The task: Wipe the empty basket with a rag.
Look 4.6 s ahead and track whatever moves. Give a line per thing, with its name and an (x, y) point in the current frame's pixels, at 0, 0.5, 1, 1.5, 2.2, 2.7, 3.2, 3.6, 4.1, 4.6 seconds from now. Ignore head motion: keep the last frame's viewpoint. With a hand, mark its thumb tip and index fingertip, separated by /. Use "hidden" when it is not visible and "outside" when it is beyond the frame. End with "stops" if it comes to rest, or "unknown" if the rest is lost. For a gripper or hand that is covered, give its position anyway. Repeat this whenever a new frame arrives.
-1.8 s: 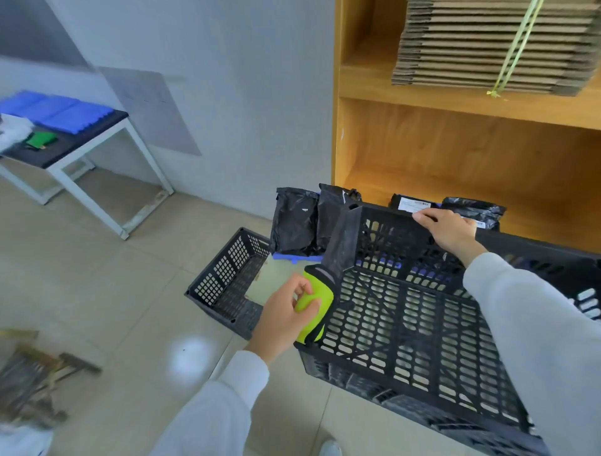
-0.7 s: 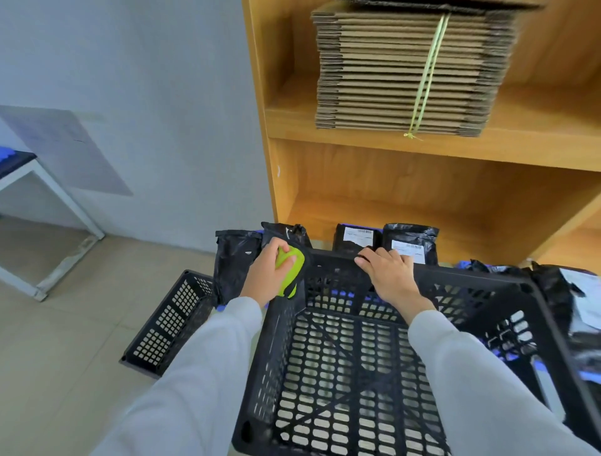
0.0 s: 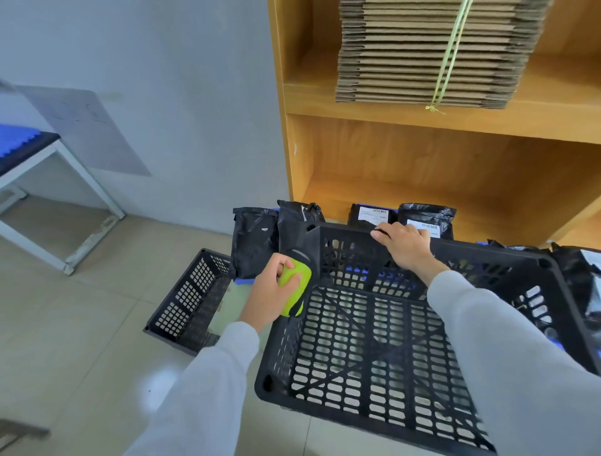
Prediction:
lime green rag with black trim: (296, 284) (279, 346) (292, 299) (307, 244) (289, 310) (277, 352) (275, 360) (272, 382) (340, 424) (305, 422)
left hand: (297, 276)/(293, 272) (282, 337)/(273, 331) (293, 286)/(283, 282) (308, 232)/(301, 229) (291, 301)/(282, 294) (280, 342)/(269, 338) (283, 336)/(257, 342) (273, 354)/(244, 372) (320, 399)/(309, 434) (263, 343)/(262, 350)
right hand: (378, 229)/(376, 231) (381, 231)/(378, 231) (380, 230)/(379, 230) (388, 238)/(378, 227) (382, 232)/(376, 231) (376, 230)/(374, 231) (353, 442)/(348, 419) (355, 432)/(351, 404) (398, 426)/(379, 373) (300, 429)/(298, 396)

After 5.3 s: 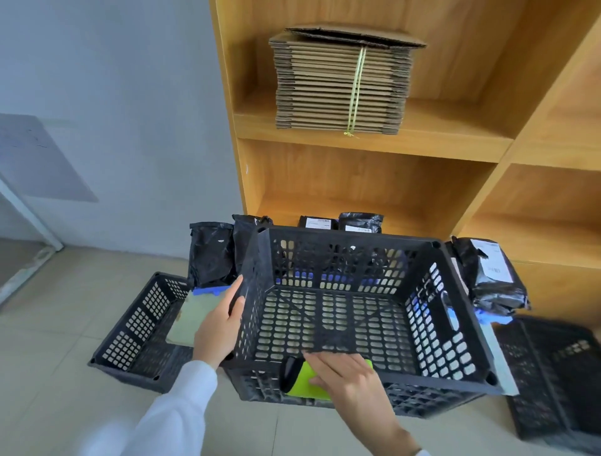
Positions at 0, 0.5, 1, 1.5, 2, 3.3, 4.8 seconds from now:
lime green rag with black trim: (315, 378) (415, 386) (435, 390) (338, 384) (244, 377) (420, 389) (253, 378)
right hand: (313, 379)/(307, 360) (422, 391)/(413, 367) (446, 387)/(434, 370) (342, 378)/(332, 362) (247, 376)/(243, 358) (425, 387)/(417, 370) (248, 368)/(254, 353)

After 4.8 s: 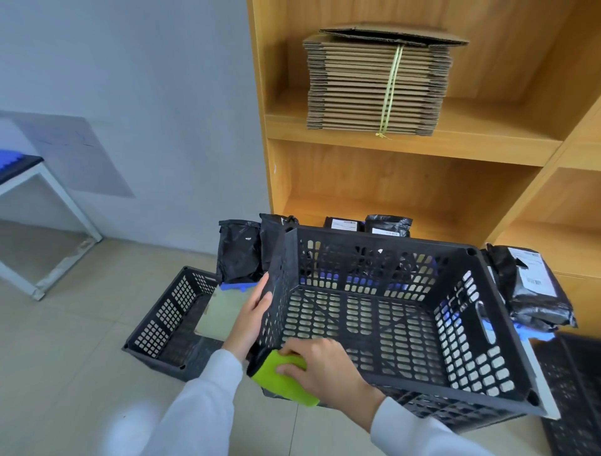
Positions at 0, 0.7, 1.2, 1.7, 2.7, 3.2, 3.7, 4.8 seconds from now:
lime green rag with black trim: (281, 375) (287, 326) (310, 297) (298, 296) (290, 265) (289, 265) (291, 288) (287, 299)
left hand: (271, 291)/(271, 272) (279, 263)/(273, 249) (277, 255)/(279, 236) stops
right hand: (276, 364)/(281, 350) (288, 309)/(291, 302) (309, 290)/(311, 282) (301, 296)/(301, 286) (286, 259)/(291, 258) (287, 260)/(293, 257) (288, 285)/(296, 282) (280, 291)/(290, 286)

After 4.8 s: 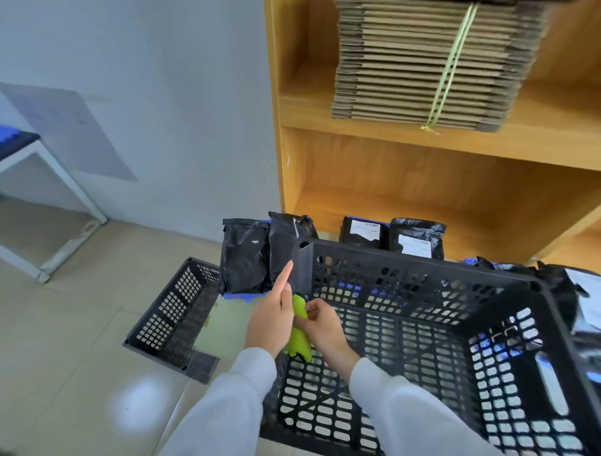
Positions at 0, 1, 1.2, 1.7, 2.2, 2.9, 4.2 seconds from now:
lime green rag with black trim: (299, 329) (297, 352) (298, 352) (290, 359) (288, 368) (291, 383) (279, 387)
left hand: (287, 282)/(294, 257) (284, 282)/(293, 258) (285, 282)/(293, 258) (286, 284)/(293, 259) (286, 283)/(294, 259) (284, 280)/(292, 258) (283, 283)/(283, 282)
right hand: (291, 319)/(302, 313) (299, 346)/(307, 332) (293, 348)/(302, 337) (287, 351)/(297, 338) (282, 360)/(298, 344) (284, 379)/(295, 362) (278, 380)/(289, 361)

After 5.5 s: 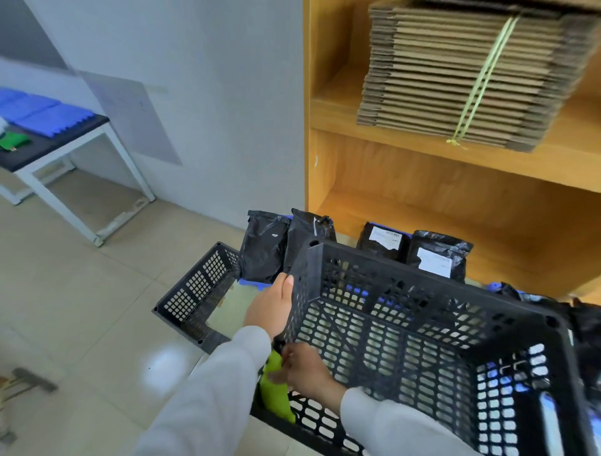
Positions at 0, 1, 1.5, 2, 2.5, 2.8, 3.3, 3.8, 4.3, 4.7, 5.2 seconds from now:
lime green rag with black trim: (275, 385) (286, 408) (287, 411) (287, 408) (301, 414) (304, 415) (314, 424) (323, 426) (355, 440) (366, 447) (366, 442)
left hand: (287, 278)/(285, 286) (287, 278)/(286, 284) (289, 276)/(295, 254) (289, 277)/(296, 255) (288, 277)/(295, 256) (290, 277)/(297, 256) (288, 277)/(295, 256) (288, 278)/(295, 256) (287, 279)/(294, 256) (294, 296)/(301, 282) (324, 368)/(332, 363)
right hand: (270, 380)/(284, 368) (282, 404)/(276, 388) (284, 406)/(279, 392) (285, 403)/(279, 393) (295, 408)/(287, 391) (300, 416)/(290, 395) (312, 421)/(307, 411) (319, 424)/(312, 413) (353, 436)/(338, 420) (366, 449)/(350, 430) (358, 445)/(341, 418)

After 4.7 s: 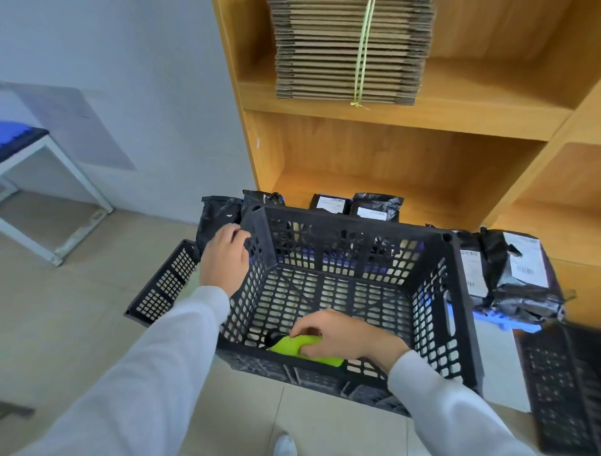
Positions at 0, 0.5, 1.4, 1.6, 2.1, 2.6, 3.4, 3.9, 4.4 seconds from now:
lime green rag with black trim: (302, 348) (309, 352) (309, 371) (309, 371) (321, 358) (347, 358) (349, 372) (345, 378) (363, 370)
left hand: (238, 249)/(244, 238) (265, 297)/(273, 293) (253, 296)/(261, 298) (252, 298)/(260, 299) (255, 297)/(261, 302) (281, 303)/(287, 307) (296, 303)/(303, 307) (297, 302)/(305, 300) (301, 305)/(305, 299)
right hand: (301, 348)/(290, 340) (302, 354)/(288, 340) (308, 369)/(299, 361) (307, 368)/(297, 359) (319, 354)/(306, 344) (346, 356)/(328, 340) (347, 371)/(331, 358) (347, 376)/(332, 364) (360, 370)/(343, 355)

